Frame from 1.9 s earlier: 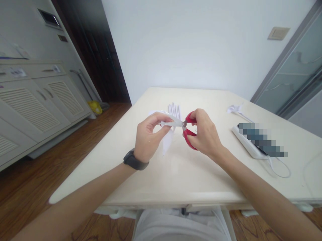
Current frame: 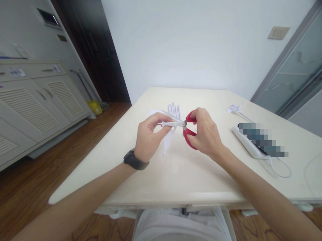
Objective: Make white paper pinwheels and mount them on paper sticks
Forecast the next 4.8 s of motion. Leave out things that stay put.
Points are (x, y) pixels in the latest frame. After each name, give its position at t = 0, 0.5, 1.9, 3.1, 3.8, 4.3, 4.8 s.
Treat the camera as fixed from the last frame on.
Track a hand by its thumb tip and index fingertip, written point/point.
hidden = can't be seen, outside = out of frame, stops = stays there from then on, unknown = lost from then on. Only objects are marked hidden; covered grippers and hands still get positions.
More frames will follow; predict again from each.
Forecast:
red-handled scissors: (184, 125) (184, 125) (183, 125) (189, 119) (192, 120) (200, 113) (198, 114)
creased white paper square: (168, 137) (167, 137) (168, 138) (170, 138) (174, 140) (177, 139) (186, 146)
left hand: (171, 126)/(174, 124) (171, 127)/(173, 125) (173, 124)/(173, 123) (175, 125)/(175, 125) (179, 128)/(178, 127) (178, 127)/(181, 123) (184, 134)/(187, 134)
right hand: (190, 130)/(190, 123) (189, 131)/(189, 123) (189, 129)/(189, 124) (182, 128)/(189, 121) (182, 128)/(190, 122) (188, 121)/(194, 117) (189, 121)/(192, 123)

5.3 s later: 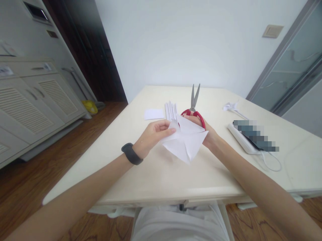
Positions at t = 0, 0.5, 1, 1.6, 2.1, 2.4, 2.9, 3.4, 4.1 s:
red-handled scissors: (193, 110) (199, 107) (203, 106) (201, 107) (199, 109) (188, 117) (185, 119) (177, 123) (178, 121)
creased white paper square: (184, 139) (174, 124) (175, 125) (174, 127) (175, 130) (173, 142) (171, 142) (162, 140) (159, 135)
left hand: (177, 129)/(178, 130) (166, 120)/(167, 120) (168, 121)/(170, 120) (167, 123)/(168, 123) (168, 125)/(168, 122) (166, 122)/(167, 119) (176, 130)/(175, 131) (171, 124)/(171, 123) (173, 126)/(173, 125)
right hand: (185, 116)/(187, 122) (191, 112)/(195, 117) (192, 113)/(196, 109) (190, 113)/(195, 110) (189, 115)/(196, 112) (182, 125)/(188, 119) (178, 130)/(185, 121) stops

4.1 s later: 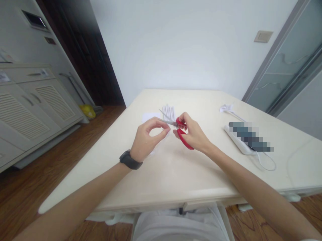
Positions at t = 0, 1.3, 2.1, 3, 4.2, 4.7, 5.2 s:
creased white paper square: (156, 139) (161, 143) stops

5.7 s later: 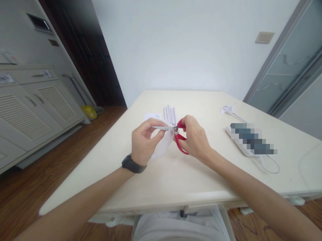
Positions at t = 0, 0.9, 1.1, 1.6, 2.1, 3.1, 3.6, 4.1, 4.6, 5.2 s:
red-handled scissors: (176, 129) (176, 129) (176, 129) (176, 128) (185, 121) (178, 126) (177, 131) stops
creased white paper square: (163, 144) (163, 143) (164, 143) (163, 142) (164, 140) (163, 143) (163, 144) (164, 147) (166, 149) (166, 150)
left hand: (165, 130)/(167, 129) (165, 130)/(167, 129) (166, 130)/(167, 129) (165, 129)/(167, 128) (165, 128)/(165, 127) (162, 127)/(161, 128) (161, 127)/(161, 128) (163, 128)/(163, 128) (171, 135)/(174, 135) (176, 145)/(178, 146)
right hand: (180, 135)/(181, 129) (180, 136)/(180, 127) (180, 135)/(180, 128) (180, 133)/(181, 129) (179, 126)/(184, 124) (173, 136)/(178, 135) (173, 142)/(177, 147) (175, 144)/(181, 142) stops

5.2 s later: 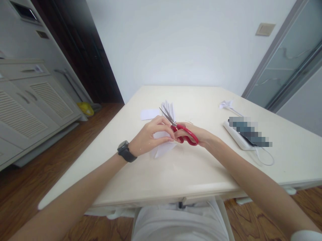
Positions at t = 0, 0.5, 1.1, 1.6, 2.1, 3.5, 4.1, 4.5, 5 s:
red-handled scissors: (175, 126) (180, 118) (177, 120) (177, 119) (176, 121) (171, 123) stops
creased white paper square: (164, 145) (160, 141) (160, 141) (161, 141) (161, 142) (161, 135) stops
left hand: (174, 139)/(176, 141) (170, 126)/(170, 130) (168, 126)/(167, 128) (168, 126)/(168, 127) (168, 127)/(168, 128) (164, 122)/(164, 122) stops
right hand: (175, 138)/(177, 138) (174, 126)/(179, 123) (170, 129)/(178, 122) (171, 128)/(179, 121) (172, 128)/(178, 121) (172, 131)/(176, 126) stops

